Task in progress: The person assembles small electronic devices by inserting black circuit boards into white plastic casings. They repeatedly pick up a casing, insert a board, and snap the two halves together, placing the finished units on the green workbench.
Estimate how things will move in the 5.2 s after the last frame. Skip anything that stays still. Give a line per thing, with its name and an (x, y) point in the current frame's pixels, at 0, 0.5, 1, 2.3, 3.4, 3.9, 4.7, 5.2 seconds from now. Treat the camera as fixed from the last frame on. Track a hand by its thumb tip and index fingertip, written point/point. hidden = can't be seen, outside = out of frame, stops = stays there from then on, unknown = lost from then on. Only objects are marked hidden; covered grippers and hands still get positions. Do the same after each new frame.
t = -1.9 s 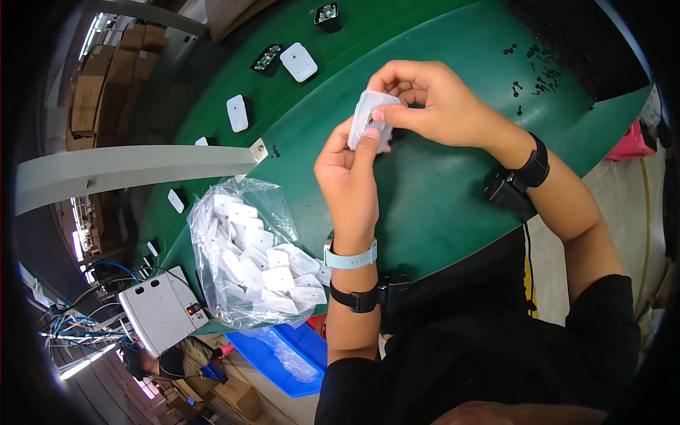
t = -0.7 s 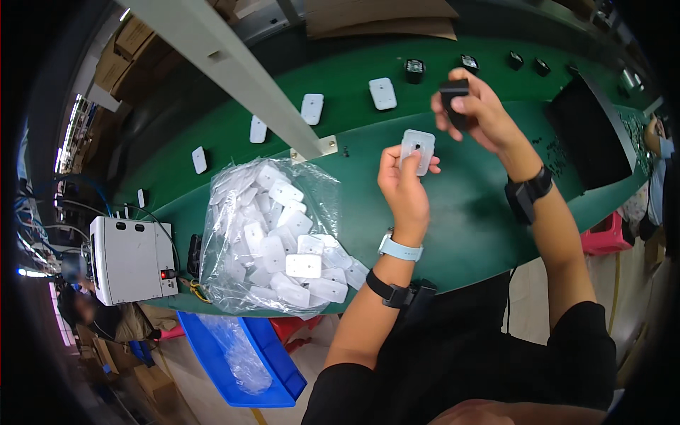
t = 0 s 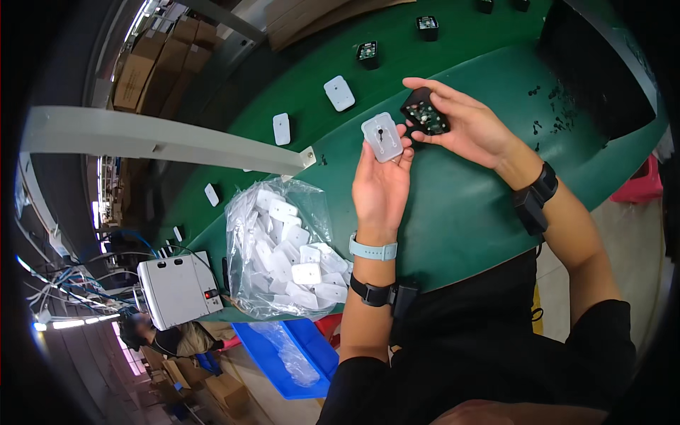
white plastic cover: (382, 136) (397, 137) (408, 147) (361, 78) stops
black housing with circuit board: (424, 113) (423, 117) (417, 139) hidden hidden hidden hidden hidden
white plastic cover: hidden hidden hidden hidden hidden hidden (318, 201) (413, 141)
left hand: (362, 142)/(383, 121) (388, 144)/(386, 118) (414, 153)/(404, 128) (397, 141)/(381, 132) (286, 241)/(278, 227) (322, 227)/(304, 221) (334, 222)/(309, 191) (424, 149)/(419, 133)
right hand: (436, 95)/(409, 86) (427, 110)/(417, 97) (418, 139)/(412, 119) (414, 115)/(414, 113) (440, 143)/(447, 143) (439, 146)/(444, 146) (541, 80)/(538, 71) (534, 89)/(531, 82)

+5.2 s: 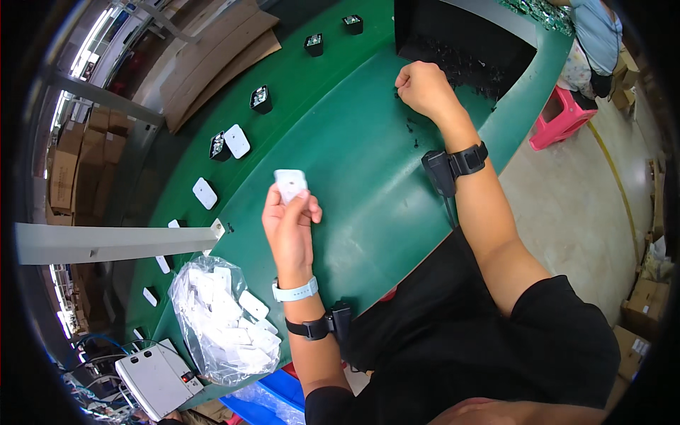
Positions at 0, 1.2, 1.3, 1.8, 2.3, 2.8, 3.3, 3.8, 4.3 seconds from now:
white plastic cover: (291, 187) (305, 185) (303, 185) (304, 186) (307, 190) (265, 197) (264, 187) stops
black housing with circuit board: (219, 146) (219, 146) (219, 146) (219, 146) (219, 146) (206, 162) (183, 166) (302, 125) (289, 148)
small black button: hidden (311, 178) (309, 180) (311, 181) (297, 178) (284, 176) (273, 175) (264, 175) (260, 183)
left hand: (303, 191)/(295, 178) (320, 189)/(306, 172) (318, 189)/(306, 172) (320, 190)/(310, 174) (320, 183)/(322, 178) (273, 182)/(274, 178) (275, 179)/(276, 178) (258, 186)/(271, 168) (255, 196)/(264, 171)
right hand: (406, 89)/(402, 83) (321, 175)/(329, 168) (322, 177)/(330, 170) (324, 179)/(325, 170) (322, 184)/(314, 168) (217, 155)/(200, 160) (197, 168)/(181, 155) (300, 105)/(287, 109) (292, 124)/(277, 137)

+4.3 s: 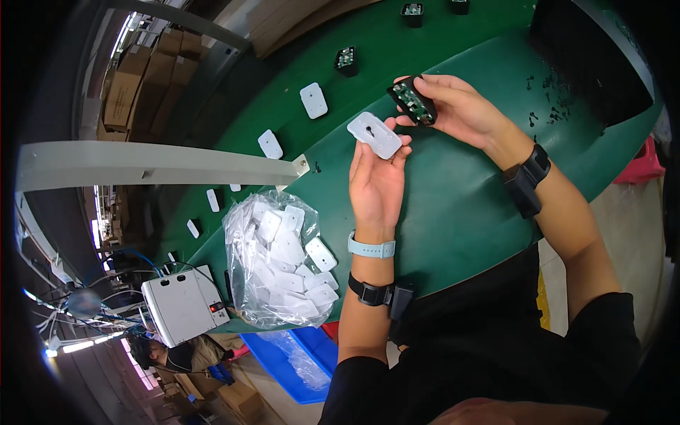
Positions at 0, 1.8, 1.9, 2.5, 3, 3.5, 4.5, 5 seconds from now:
white plastic cover: (374, 135) (379, 137) (387, 136) (388, 135) (361, 62) (324, 91) stops
black housing with circuit board: (412, 102) (385, 123) (389, 117) (388, 119) hidden hidden hidden hidden
white plastic cover: hidden hidden hidden hidden hidden (314, 250) (388, 155) (392, 153)
left hand: (360, 143)/(374, 118) (399, 147)/(367, 127) (399, 147)/(369, 129) (388, 141)/(374, 131) (393, 134)/(385, 128) (326, 255)/(309, 259) (381, 154)/(379, 148) (403, 163)/(376, 137)
right hand: (420, 78)/(396, 87) (395, 146)/(380, 104) (396, 144)/(382, 106) (398, 136)/(380, 110) (368, 51)/(363, 31) (514, 178)/(518, 179) (536, 136)/(534, 131) (505, 121)/(504, 117)

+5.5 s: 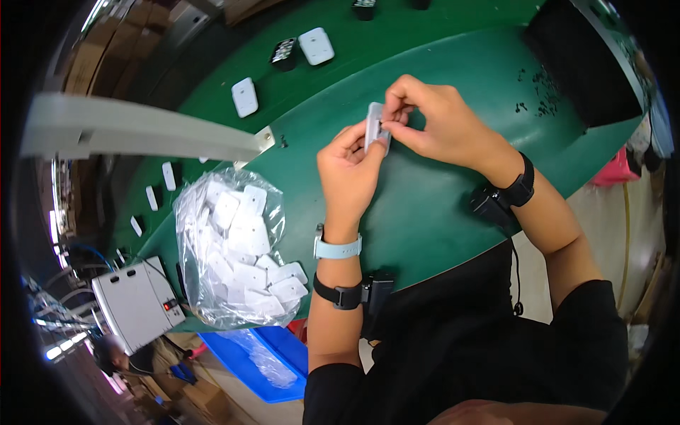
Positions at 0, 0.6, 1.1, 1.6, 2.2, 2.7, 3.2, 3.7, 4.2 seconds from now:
white plastic cover: (375, 127) (381, 130) (368, 130) (291, 129) (324, 114) (337, 116) (362, 116) (364, 121) (364, 124)
black housing with circuit board: (284, 53) (284, 53) (284, 53) (278, 61) (416, 72) (390, 94) (380, 106) (374, 116) (373, 117)
small black button: (380, 124) (379, 131) (336, 123) (301, 118) (329, 104) (334, 110) hidden hidden hidden
left hand: (382, 140)/(380, 120) (374, 137)/(381, 125) (376, 125)/(380, 119) (297, 124)/(304, 118) (327, 112)/(339, 103) (315, 122)/(340, 102) (364, 128)/(356, 105) (370, 136)/(360, 111) (376, 141)/(344, 99)
right hand: (389, 125)/(395, 110) (395, 132)/(380, 101) (383, 129)/(372, 102) (289, 55)/(266, 59) (411, 68)/(399, 56) (403, 70)/(369, 60) (376, 107)/(369, 89) (376, 118)/(369, 97) (380, 124)/(372, 99)

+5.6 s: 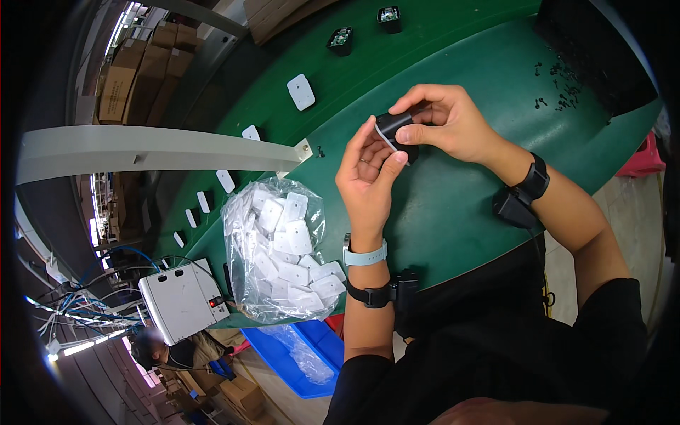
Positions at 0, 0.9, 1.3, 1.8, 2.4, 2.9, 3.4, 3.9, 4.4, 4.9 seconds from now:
white plastic cover: (388, 140) (391, 125) (396, 129) (410, 43) (387, 36) stops
black housing with circuit board: (397, 132) (388, 117) (383, 110) hidden hidden hidden hidden hidden hidden hidden
white plastic cover: hidden hidden hidden hidden hidden (319, 264) (346, 199) (376, 154) (394, 126) (400, 129)
small black button: hidden hidden hidden hidden hidden hidden hidden (423, 113) (397, 119) (400, 119)
left hand: (403, 153)/(372, 116) (393, 138)/(368, 121) (393, 141)/(382, 124) (389, 128)/(380, 117) (379, 220)/(367, 207) (322, 276)/(316, 263) (344, 198)/(341, 180) (369, 147)/(386, 132) (403, 131)/(408, 115) (411, 135)/(416, 120)
right hand: (403, 135)/(394, 115) (400, 131)/(385, 101) (403, 135)/(385, 101) (413, 45)/(407, 25) (490, 169)/(493, 166) (531, 179)/(535, 178) (543, 92)/(545, 92) (438, 114)/(439, 106) (409, 126)/(412, 119) (412, 122)/(415, 116)

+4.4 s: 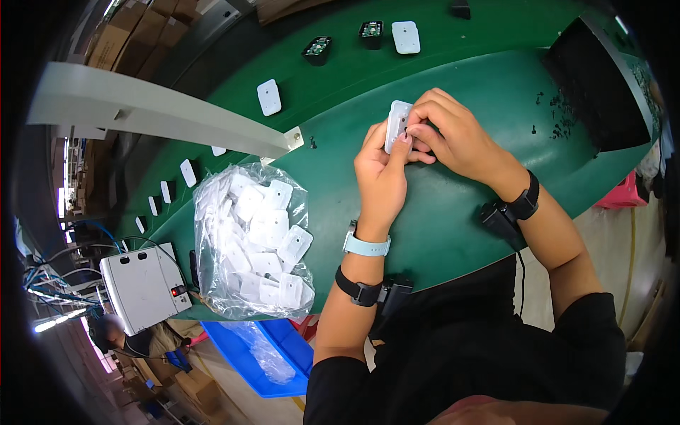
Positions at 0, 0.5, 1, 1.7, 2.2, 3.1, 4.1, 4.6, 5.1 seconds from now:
white plastic cover: (397, 126) (405, 130) (404, 133) (398, 134) (347, 129) (373, 122) (374, 119) (381, 126) (398, 89)
black housing with circuit board: (317, 49) (317, 49) (317, 49) (317, 49) (317, 49) (429, 99) (402, 115) (395, 118) hidden
small black button: (404, 120) (407, 121) (406, 129) (401, 130) (345, 123) (371, 118) hidden hidden hidden
left hand: (406, 133)/(413, 118) (414, 138)/(420, 124) (407, 141)/(414, 130) (399, 135)/(404, 133) (346, 128)/(354, 126) (373, 125)/(381, 117) (370, 130)/(371, 106) (386, 138)/(378, 113) (404, 134)/(377, 117)
right hand: (415, 129)/(418, 123) (418, 126)/(423, 121) (415, 124)/(412, 109) (410, 131)/(402, 122) (325, 69)/(316, 56) (422, 104)/(405, 81) (404, 118)/(406, 98) (403, 126)/(401, 102) (398, 91)/(393, 68)

